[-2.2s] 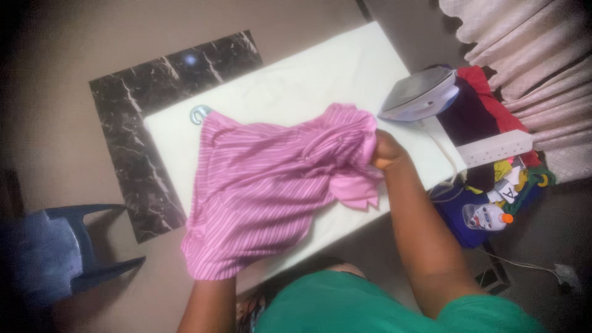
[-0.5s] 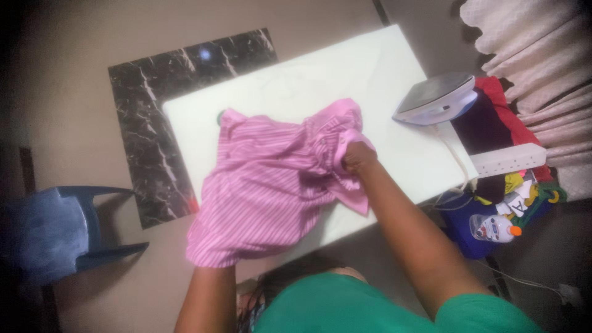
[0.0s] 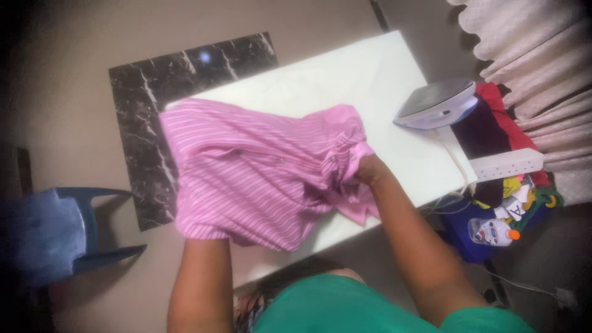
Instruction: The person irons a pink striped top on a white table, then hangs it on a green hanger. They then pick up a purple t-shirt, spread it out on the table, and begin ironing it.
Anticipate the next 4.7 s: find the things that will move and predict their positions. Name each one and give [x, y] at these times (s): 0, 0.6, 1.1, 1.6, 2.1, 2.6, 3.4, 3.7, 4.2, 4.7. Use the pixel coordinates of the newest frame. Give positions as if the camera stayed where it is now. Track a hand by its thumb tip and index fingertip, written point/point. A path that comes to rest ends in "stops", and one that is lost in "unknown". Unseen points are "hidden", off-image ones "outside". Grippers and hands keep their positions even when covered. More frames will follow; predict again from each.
pink striped top: [264, 176] [246, 164] [259, 169] [245, 179] [258, 163] [230, 179] [100, 218] [70, 235] [64, 258] [42, 269]
green plastic hanger: hidden hidden [370, 119] [362, 124] [330, 84] [206, 117] outside outside outside outside
left hand: [225, 115]/[227, 101] [205, 127]/[206, 117] [205, 153]/[211, 144] [159, 176]/[167, 176] [162, 200]/[177, 205] [154, 154]/[116, 128] outside outside outside outside
right hand: [331, 157]/[328, 148] [362, 143]/[358, 130] [367, 129]/[363, 120] [390, 122]/[385, 114] [373, 64]/[366, 57] [233, 86]/[217, 82] [124, 156]/[113, 119] [98, 148]/[88, 123] [48, 136]/[48, 125] [47, 189]/[27, 171]

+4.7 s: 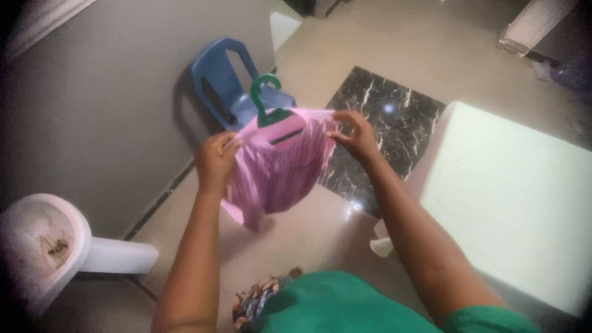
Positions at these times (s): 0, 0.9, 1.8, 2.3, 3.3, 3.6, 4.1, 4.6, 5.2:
pink striped top: [278, 166] [284, 176] [289, 172] [277, 159] [240, 120] [242, 138] [248, 144] [252, 134] [242, 145]
green plastic hanger: [269, 114] [292, 136] [271, 134] [248, 122] [190, 74] [182, 90] [198, 103] [198, 100] [230, 121]
left hand: [241, 142]/[235, 137] [250, 157]/[244, 147] [249, 164]/[243, 161] [242, 155]/[231, 161] [193, 105]/[190, 113] [187, 118]/[181, 129] [203, 132]/[198, 143] [203, 127]/[201, 137] [232, 158]/[230, 160]
right hand: [328, 135]/[334, 119] [309, 111]/[306, 118] [340, 124]/[338, 125] [332, 98]/[327, 98] [365, 133]/[361, 132] [362, 141]/[359, 140] [356, 145]/[351, 145] [351, 154]/[349, 154] [331, 155]/[328, 155]

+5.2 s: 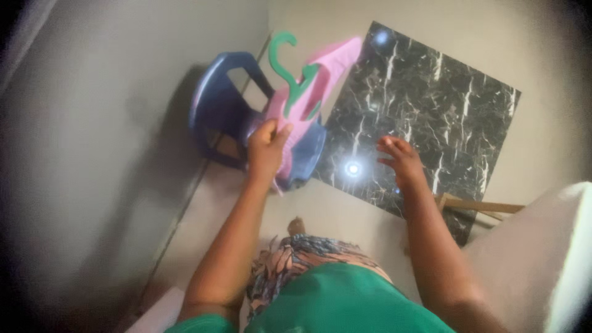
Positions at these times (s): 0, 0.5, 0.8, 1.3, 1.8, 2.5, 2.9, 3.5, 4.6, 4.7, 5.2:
pink striped top: [303, 116] [370, 114] [405, 107] [430, 105] [427, 56] [336, 87] [319, 100] [310, 98] [292, 81] [293, 82] [300, 78]
green plastic hanger: [296, 86] [371, 83] [415, 67] [486, 59] outside [318, 17] [280, 44] [276, 51] [250, 36] [251, 37] [275, 28]
left hand: [290, 128]/[286, 128] [335, 125]/[333, 122] [364, 111]/[365, 106] [419, 103]/[416, 103] [413, 28]/[411, 29] [309, 63]/[305, 72] [278, 76]/[277, 83] [275, 82]/[269, 94] [250, 78]/[246, 84] [252, 80]/[244, 90] [277, 115]/[256, 95]
right hand: [387, 140]/[382, 138] [402, 138]/[395, 136] [430, 140]/[423, 137] [449, 130]/[442, 127] [454, 100]/[447, 97] [419, 106]/[413, 105] [417, 112]/[410, 115] [402, 112]/[396, 112] [369, 103]/[364, 105] [368, 103]/[363, 106] [348, 98]/[342, 102]

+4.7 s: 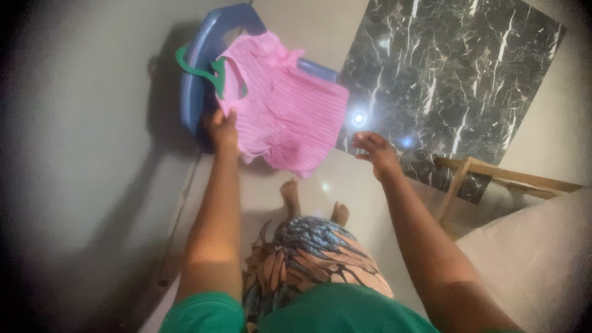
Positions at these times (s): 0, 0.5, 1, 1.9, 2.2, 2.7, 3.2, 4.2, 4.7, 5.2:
pink striped top: [282, 106] [269, 122] [258, 113] [253, 97] [263, 95] [266, 83] [284, 98] [304, 139] [295, 148] [282, 148]
green plastic hanger: [216, 78] [188, 114] [188, 114] [188, 114] [188, 114] [188, 114] [188, 114] [241, 110] [236, 122] [206, 134]
left hand: [236, 108]/[229, 119] [245, 163]/[216, 149] [277, 175]/[262, 170] [261, 155]/[255, 152] [296, 167]/[293, 164] [297, 154]/[296, 157] [233, 148]/[216, 152] [246, 140]/[233, 141] [232, 154]/[222, 152] [205, 157]/[202, 152]
right hand: [360, 136]/[357, 136] [341, 125]/[336, 128] [331, 117]/[330, 109] [351, 89]/[354, 79] [379, 67]/[381, 66] [395, 55]/[396, 52] [384, 83]/[387, 76] [402, 158]/[401, 152] [392, 166]/[390, 158] [387, 169]/[385, 164]

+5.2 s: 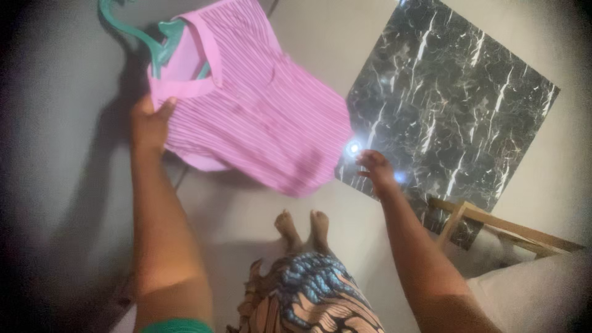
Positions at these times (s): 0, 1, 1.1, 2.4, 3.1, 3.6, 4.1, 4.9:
pink striped top: [254, 106] [246, 98] [248, 98] [332, 112] [332, 112] [332, 112] [332, 112] hidden
green plastic hanger: [162, 48] [143, 47] [151, 51] [282, 108] [282, 108] [282, 108] hidden hidden
left hand: [174, 100]/[173, 96] [153, 102]/[144, 104] [158, 102]/[149, 104] [229, 179]/[261, 158] [332, 237]/[371, 237] outside outside outside
right hand: [360, 158]/[360, 154] [362, 162]/[357, 162] [364, 163]/[357, 163] [445, 236]/[423, 217] outside outside outside outside

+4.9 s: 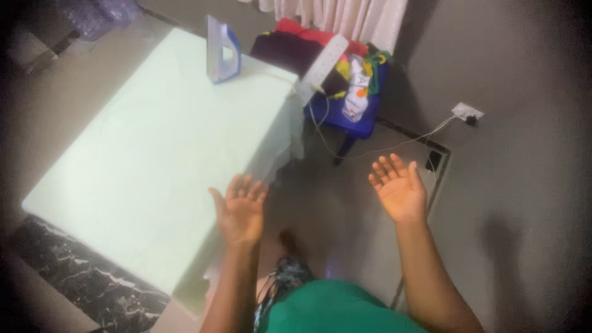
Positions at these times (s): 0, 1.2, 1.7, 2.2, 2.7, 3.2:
dark purple t-shirt: [289, 56] [289, 56] [295, 64] [298, 58] [300, 45] [304, 32]
left hand: [208, 191]/[240, 173] [294, 24]/[305, 26] [298, 19]/[308, 20] [302, 19]/[311, 20] [308, 20]/[315, 23] [309, 24]/[315, 25]
right hand: [414, 161]/[393, 155] [348, 4]/[336, 14] [315, 32]/[315, 23] [320, 27]/[324, 22] [318, 4]/outside outside

